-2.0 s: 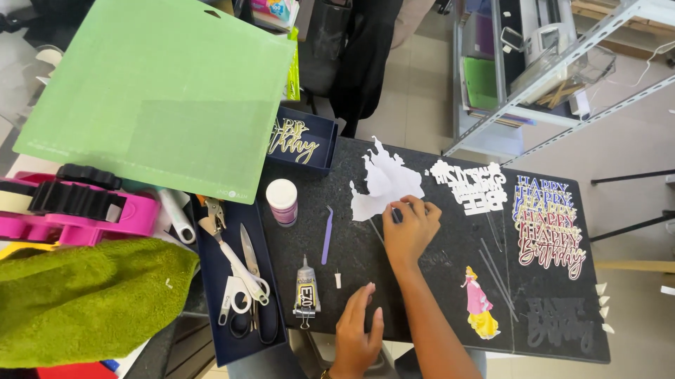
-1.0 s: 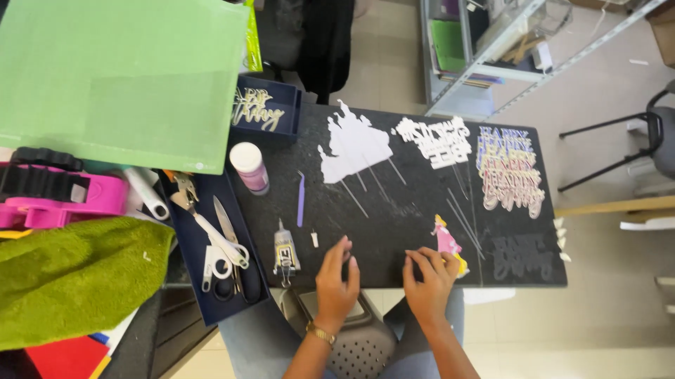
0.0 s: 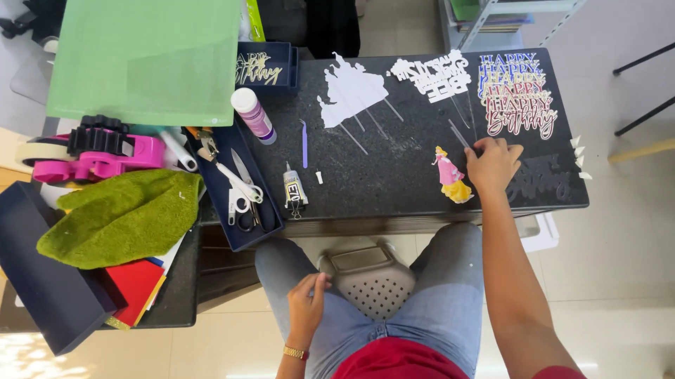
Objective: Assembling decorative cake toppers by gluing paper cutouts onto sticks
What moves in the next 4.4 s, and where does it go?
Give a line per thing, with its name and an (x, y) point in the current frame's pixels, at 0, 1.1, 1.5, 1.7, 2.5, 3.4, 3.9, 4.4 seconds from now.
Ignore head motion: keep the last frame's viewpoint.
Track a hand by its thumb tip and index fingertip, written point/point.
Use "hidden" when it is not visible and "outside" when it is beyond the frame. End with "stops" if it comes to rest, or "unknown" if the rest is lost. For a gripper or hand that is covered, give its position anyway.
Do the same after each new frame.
clear plastic stick: (465, 143) (274, 250) (275, 262) (301, 263) (428, 308) (429, 315) (429, 312) (427, 309)
glue tube with binder clip: (293, 188) (293, 188) (304, 183) (361, 149) (544, 272) (521, 268) (524, 257) (522, 248)
left hand: (324, 276)/(330, 281) (273, 249)/(284, 243) (274, 259)/(284, 249) (297, 256)/(307, 248) (433, 306)/(434, 299) stops
right hand: (468, 151)/(474, 150) (326, 190)/(302, 184) (306, 167)/(293, 169) (355, 153)/(338, 140) (542, 274)/(515, 248) (507, 261)/(490, 258) (510, 249)/(496, 243) (509, 236)/(494, 236)

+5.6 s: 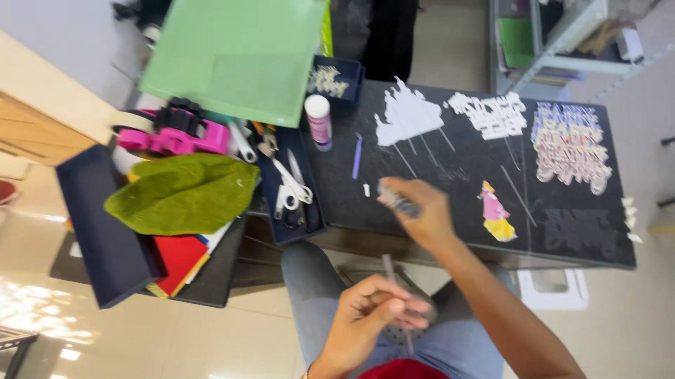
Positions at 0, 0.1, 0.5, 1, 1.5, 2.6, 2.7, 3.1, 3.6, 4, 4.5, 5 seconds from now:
pink princess paper cutout: (493, 204) (493, 204) (493, 204) (493, 204) (485, 202) (534, 250) (539, 253) (469, 263) (438, 297) (439, 307) (426, 270) (433, 285)
clear plastic stick: (399, 302) (355, 292) (351, 267) (528, 301) (570, 326) (568, 280) (574, 288) (500, 310) (518, 274) (490, 272) (506, 287) (462, 309)
glue tube with binder clip: (399, 201) (346, 201) (332, 186) stops
left hand: (402, 301)/(406, 298) (355, 287)/(360, 284) (358, 269)/(360, 260) (497, 235)/(487, 214) (493, 215)/(484, 185) (559, 264)/(554, 232) (561, 259)/(554, 235) (467, 263)/(482, 245) (416, 302)/(458, 271) (417, 317)/(436, 287) (419, 287)/(428, 247) (422, 302)/(450, 265)
right hand: (404, 211)/(385, 184) (364, 197)/(335, 186) (373, 195)/(358, 188) (523, 314)/(515, 306) (572, 327)/(561, 320) (546, 274)/(549, 271) (553, 275)/(557, 274) (486, 307)/(496, 284) (485, 289)/(477, 271) (453, 289)/(454, 292) (507, 298)/(478, 290) (472, 330)/(462, 310)

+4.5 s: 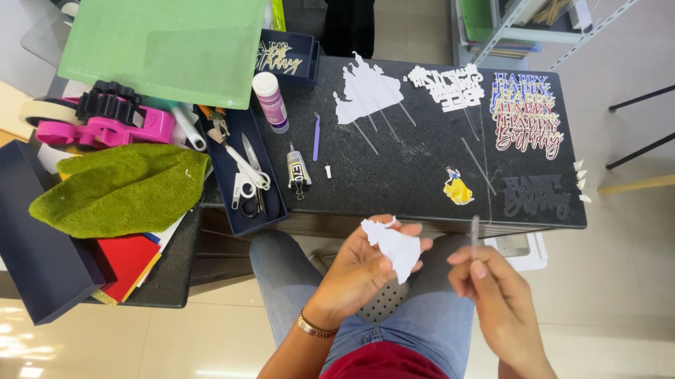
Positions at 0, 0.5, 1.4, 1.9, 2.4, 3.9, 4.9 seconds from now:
pink princess paper cutout: (395, 248) (402, 263) (398, 263) (397, 263) (399, 264) (392, 278) (392, 260)
clear plastic stick: (474, 258) (432, 285) (422, 290) (421, 291) (421, 291) (427, 280) (418, 302)
left hand: (388, 267)/(396, 225) (391, 282)/(418, 242) (383, 280)/(412, 240) (385, 281)/(409, 241) (385, 281)/(411, 242) (390, 298)/(397, 262) (377, 270)/(411, 243)
right hand: (475, 268)/(448, 263) (443, 304)/(432, 286) (432, 306)/(422, 290) (431, 306)/(421, 289) (432, 303)/(422, 289) (436, 288)/(429, 283) (430, 276)/(418, 271)

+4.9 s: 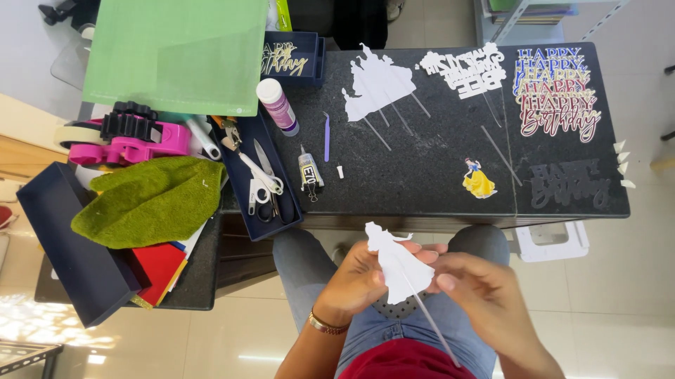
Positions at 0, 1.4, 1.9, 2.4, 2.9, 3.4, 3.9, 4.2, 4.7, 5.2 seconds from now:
pink princess paper cutout: (399, 265) (477, 193) (467, 197) (414, 266) (406, 277) (406, 281) (402, 274) (407, 251) (443, 210) (463, 138)
clear plastic stick: (425, 311) (470, 234) (462, 236) (448, 276) (442, 289) (440, 291) (442, 290) (441, 267) (463, 240) (460, 194)
left hand: (381, 278)/(418, 247) (420, 247)/(429, 226) (419, 236)/(421, 202) (420, 301)/(439, 245) (411, 318)/(431, 256) (412, 322)/(432, 260) (404, 312)/(427, 252) (426, 280)/(425, 233) (414, 265)/(395, 198) (370, 185)/(371, 173)
right hand: (441, 279)/(429, 274) (471, 243)/(455, 239) (460, 246)/(449, 241) (438, 280)/(455, 274) (449, 294)/(454, 290) (448, 295)/(453, 292) (456, 295)/(465, 289) (414, 287)/(429, 282) (467, 232)/(474, 230) (482, 159)/(483, 162)

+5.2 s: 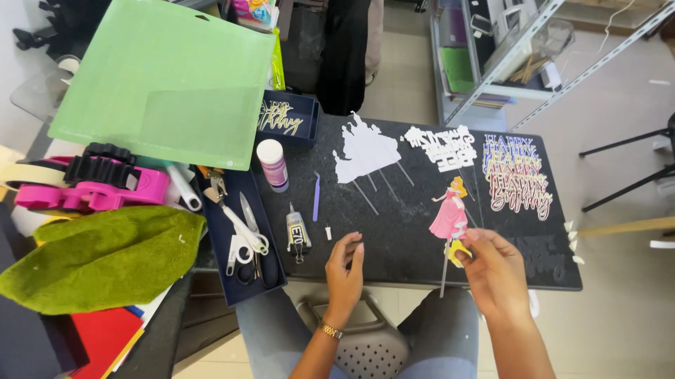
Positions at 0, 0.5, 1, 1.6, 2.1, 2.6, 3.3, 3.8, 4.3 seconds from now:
pink princess paper cutout: (450, 212) (425, 202) (371, 184) (322, 168) stops
clear plastic stick: (445, 263) (427, 251) hidden hidden (338, 197) stops
left hand: (360, 248)/(360, 236) (358, 250)/(360, 239) (349, 219)/(322, 197) (319, 209)/(303, 193) (339, 228)/(319, 203) (331, 232)/(331, 211) (346, 203)/(338, 182) (362, 219)/(355, 198) (361, 214)/(352, 194)
right hand: (470, 234)/(472, 237) (441, 220)/(442, 222) (343, 185)/(345, 189) (318, 184)/(323, 178) (439, 233)/(439, 230) (410, 255)/(410, 247) (376, 224)/(378, 214) (371, 202)/(375, 206) (370, 204)/(375, 206)

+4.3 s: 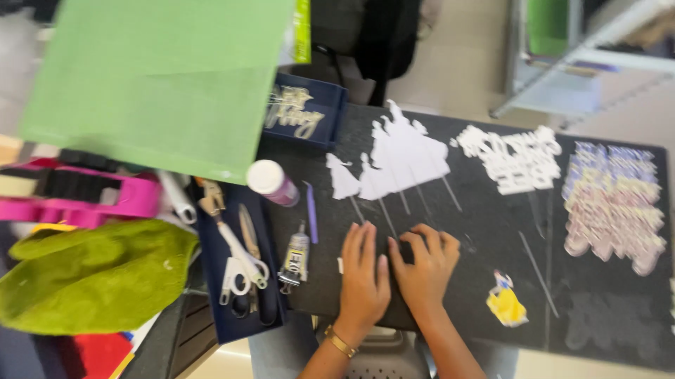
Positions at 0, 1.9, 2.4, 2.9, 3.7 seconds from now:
clear plastic stick: (539, 274) hidden hidden (323, 309) outside
glue tube with binder clip: (295, 257) (294, 264) (391, 279) (502, 295) outside
right hand: (395, 236)/(402, 240) (304, 258)/(282, 247) unknown

